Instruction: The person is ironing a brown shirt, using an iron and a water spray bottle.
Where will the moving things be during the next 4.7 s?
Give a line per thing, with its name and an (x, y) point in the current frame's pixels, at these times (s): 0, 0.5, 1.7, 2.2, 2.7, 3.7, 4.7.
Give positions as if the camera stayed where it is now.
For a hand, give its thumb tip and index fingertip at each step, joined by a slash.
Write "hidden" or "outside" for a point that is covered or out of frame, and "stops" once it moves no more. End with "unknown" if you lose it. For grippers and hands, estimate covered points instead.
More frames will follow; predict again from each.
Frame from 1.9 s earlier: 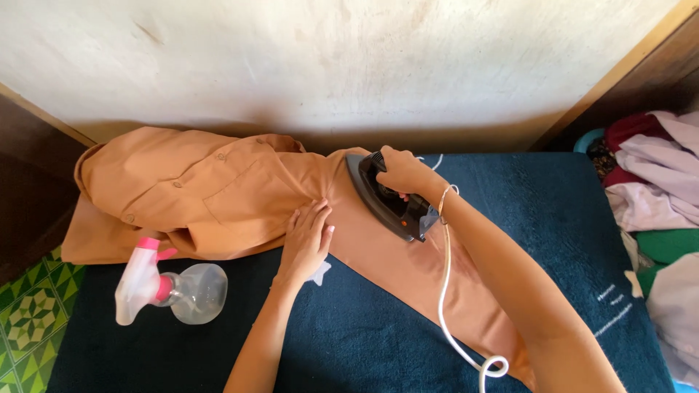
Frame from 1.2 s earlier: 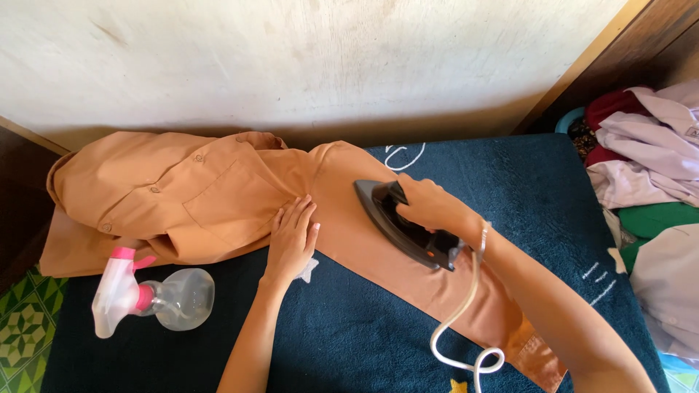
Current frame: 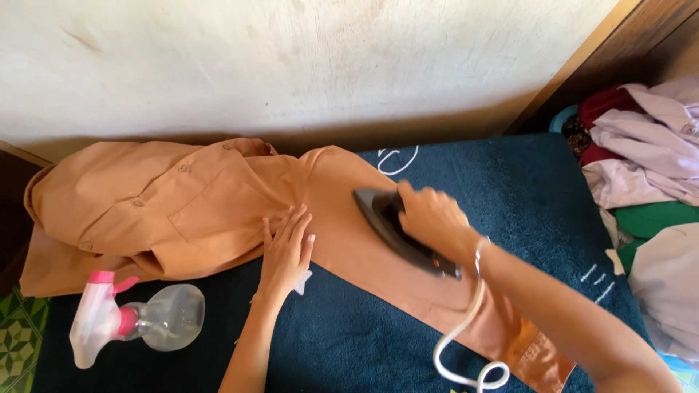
black electric iron: (402, 230) (409, 217) (404, 278) (403, 263) (407, 230) (412, 212) (397, 223)
left hand: (310, 236)/(308, 216) (298, 247)/(310, 220) (298, 245)/(310, 225) (298, 246)/(310, 225) (298, 245)/(310, 225) (296, 240)/(309, 225) (291, 240)/(297, 243)
right hand: (403, 211)/(407, 197) (412, 193)/(411, 183) (414, 268)/(411, 255) (411, 248)/(409, 237) (413, 207)/(412, 197) (419, 187)/(417, 179) (385, 199)/(397, 190)

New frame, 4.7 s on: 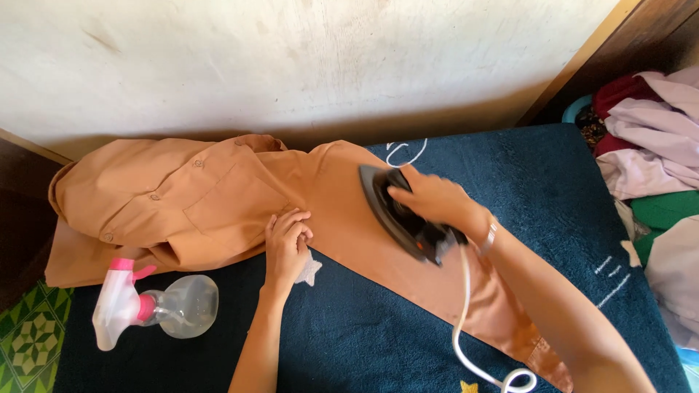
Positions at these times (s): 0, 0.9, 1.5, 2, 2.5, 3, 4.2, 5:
black electric iron: (404, 215) (420, 253) (343, 242) (358, 264) (338, 194) (348, 210) (378, 231) (461, 246)
left hand: (300, 235)/(306, 237) (300, 230)/(304, 233) (283, 231)/(287, 227) (289, 225)/(292, 222) (294, 230)/(301, 223) (296, 227)/(299, 222) (385, 222)/(363, 206) (486, 257)/(455, 230)
right hand: (392, 192)/(404, 182) (407, 238)/(409, 232) (316, 224)/(322, 218) (342, 244)/(345, 244) (329, 156)/(332, 167) (340, 172)/(344, 178) (571, 328)/(571, 327) (577, 332)/(581, 341)

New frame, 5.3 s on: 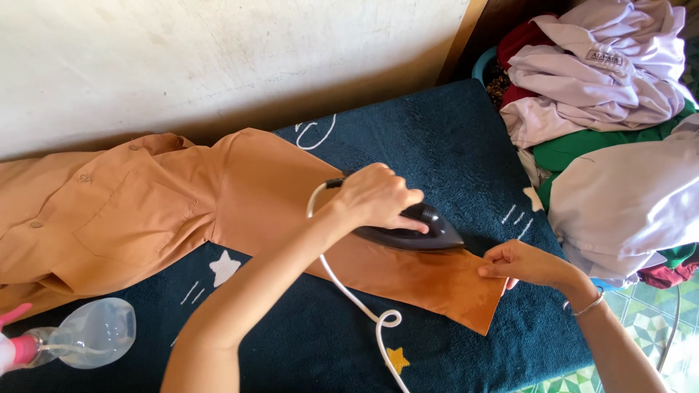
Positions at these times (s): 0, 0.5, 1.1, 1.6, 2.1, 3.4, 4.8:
black electric iron: (400, 224) (316, 221) (340, 226) (414, 233) (314, 234) (336, 230) (435, 220)
left hand: (425, 234)/(391, 208) (331, 230)/(308, 207) (359, 234)/(333, 209) (437, 250)/(402, 220) (331, 244)/(307, 214) (357, 237)/(327, 212) (465, 226)/(433, 203)
right hand: (480, 272)/(483, 282) (474, 270)/(479, 283) (465, 255)/(469, 257) (484, 264)/(486, 266) (482, 268)/(488, 270) (487, 268)/(487, 269) (506, 230)/(518, 250)

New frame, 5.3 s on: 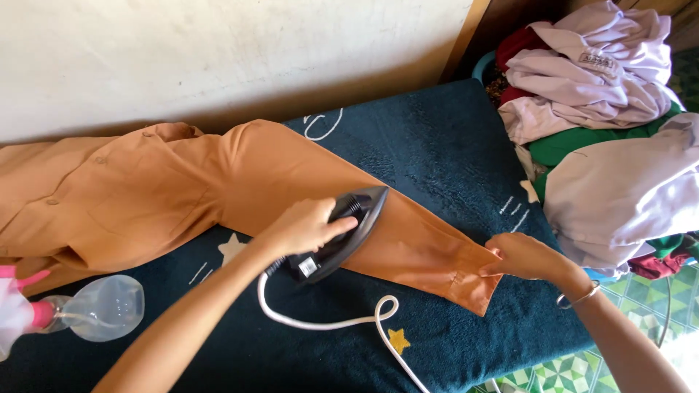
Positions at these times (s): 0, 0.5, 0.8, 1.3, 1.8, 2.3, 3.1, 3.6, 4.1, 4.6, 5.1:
black electric iron: (333, 236) (416, 251) (435, 246) (430, 240) (423, 248) (419, 254) (425, 230) (405, 242) (328, 203) (266, 148) (281, 228)
left hand: (354, 221)/(338, 223) (445, 243)/(418, 249) (476, 236)/(450, 253) (343, 210)/(330, 192) (298, 202)/(277, 179) (290, 201)/(262, 177) (286, 202)/(259, 179) (277, 197)/(249, 176) (251, 193)/(243, 178) (219, 188)/(226, 175) (203, 195)/(206, 185)
right hand: (481, 272)/(488, 255) (484, 275)/(490, 275) (491, 243)/(501, 251) (449, 219)/(438, 212) (435, 229)/(433, 221) (434, 233)/(431, 225) (442, 202)/(436, 196) (420, 215)/(408, 212) (330, 167)/(327, 185) (252, 103)/(254, 116) (256, 200)/(263, 208)

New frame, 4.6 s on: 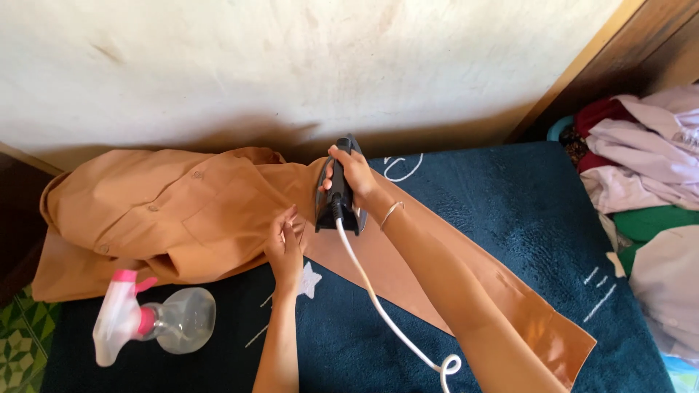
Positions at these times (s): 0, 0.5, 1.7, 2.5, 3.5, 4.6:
black electric iron: (339, 189) (352, 275) (552, 350) (552, 346) (408, 258) (349, 183)
left hand: (289, 222)/(295, 210) (271, 226)/(275, 217) (371, 247)/(345, 219) (361, 247)/(341, 219) (315, 237)/(317, 212) (295, 224)/(298, 213)
right hand: (333, 146)/(332, 158) (332, 243)/(337, 252) (551, 356)/(555, 358) (556, 342)/(553, 347) (382, 229)/(403, 250) (330, 145)/(335, 156)

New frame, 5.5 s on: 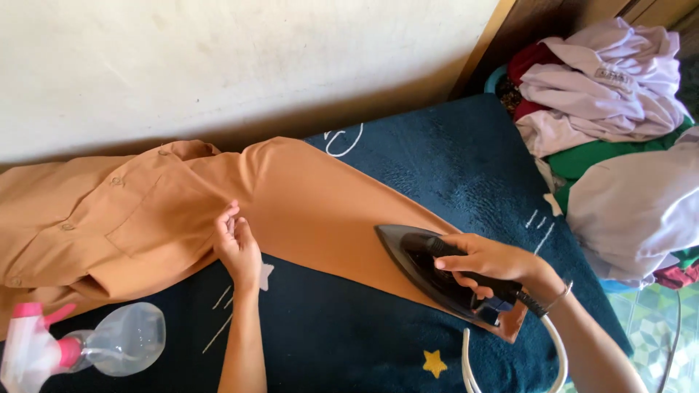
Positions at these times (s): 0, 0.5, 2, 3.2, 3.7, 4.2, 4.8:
black electric iron: (442, 273) (424, 242) (466, 260) (518, 130) (520, 159) stops
brown long-sleeved shirt: (213, 199) (213, 199) (213, 199) (211, 213) (190, 202) (151, 168) (351, 161)
left hand: (241, 220)/(237, 209) (236, 253)/(223, 248) (224, 279)/(223, 251) (229, 250)/(223, 235) (201, 201)/(190, 189) (163, 219)/(120, 195) (367, 253)/(373, 245)
right hand: (437, 268)/(440, 271) (420, 216)/(431, 223) (447, 224)/(453, 225) (522, 162)/(535, 147) (391, 246)/(385, 240) (210, 71)/(177, 80) outside

